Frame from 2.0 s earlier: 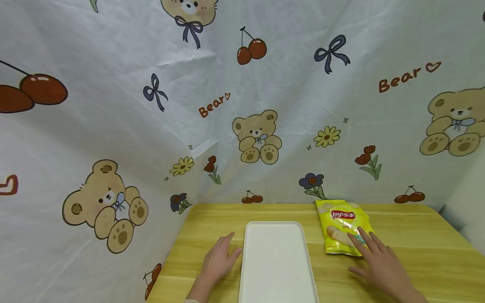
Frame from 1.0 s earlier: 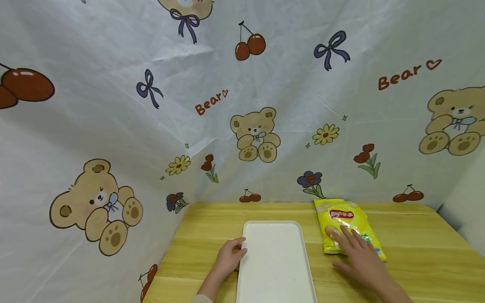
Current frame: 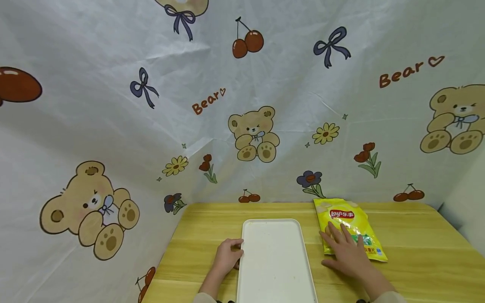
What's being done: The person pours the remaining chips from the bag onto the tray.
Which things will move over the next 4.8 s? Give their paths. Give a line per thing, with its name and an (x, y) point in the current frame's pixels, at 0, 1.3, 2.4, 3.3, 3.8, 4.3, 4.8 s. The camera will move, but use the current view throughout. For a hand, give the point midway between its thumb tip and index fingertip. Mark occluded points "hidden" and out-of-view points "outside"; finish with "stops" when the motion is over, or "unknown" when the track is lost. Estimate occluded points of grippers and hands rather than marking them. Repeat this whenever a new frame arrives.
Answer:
yellow Lay's chip bag: (348, 228) (350, 229) (349, 232) (351, 234) (355, 235) (356, 230) (351, 229)
right hand: (325, 249) (334, 240) (337, 248) (342, 250) (346, 253) stops

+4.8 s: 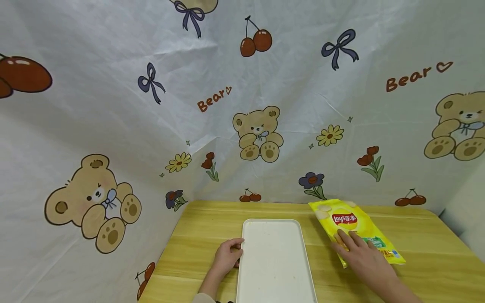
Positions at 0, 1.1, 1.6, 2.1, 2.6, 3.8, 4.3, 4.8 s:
yellow Lay's chip bag: (354, 231) (345, 232) (339, 232) (336, 235) (327, 238) (301, 249) (297, 252) (291, 251)
right hand: (348, 254) (339, 257) (336, 260) (332, 267) (322, 279) (297, 298) (295, 298) (292, 301)

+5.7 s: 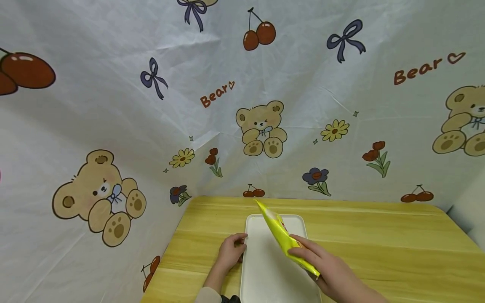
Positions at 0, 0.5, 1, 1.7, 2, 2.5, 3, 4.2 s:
yellow Lay's chip bag: (286, 240) (293, 244) (296, 247) (299, 245) (299, 246) (297, 233) (294, 236) (297, 239)
right hand: (303, 266) (302, 256) (302, 248) (304, 244) (305, 241) (307, 228) (303, 226) (301, 226)

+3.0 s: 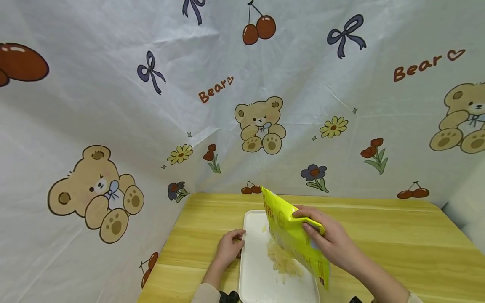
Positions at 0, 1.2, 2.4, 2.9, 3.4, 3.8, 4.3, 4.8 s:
yellow Lay's chip bag: (293, 233) (296, 236) (302, 237) (301, 235) (302, 235) (305, 232) (319, 229) (333, 231)
right hand: (302, 223) (300, 223) (306, 223) (308, 221) (311, 222) (316, 221) (331, 222) (345, 224)

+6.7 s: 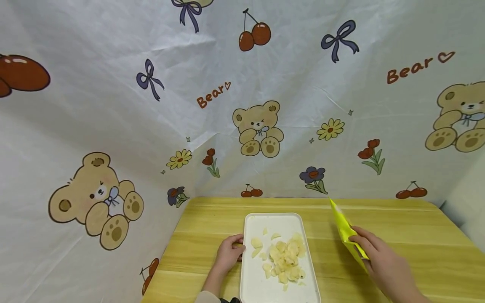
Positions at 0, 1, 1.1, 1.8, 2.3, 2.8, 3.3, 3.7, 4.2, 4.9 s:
yellow Lay's chip bag: (352, 240) (351, 250) (351, 250) (356, 252) stops
right hand: (354, 248) (343, 257) (343, 258) (338, 266) (335, 269) (333, 275) (330, 274) (329, 272) (330, 273) (335, 267)

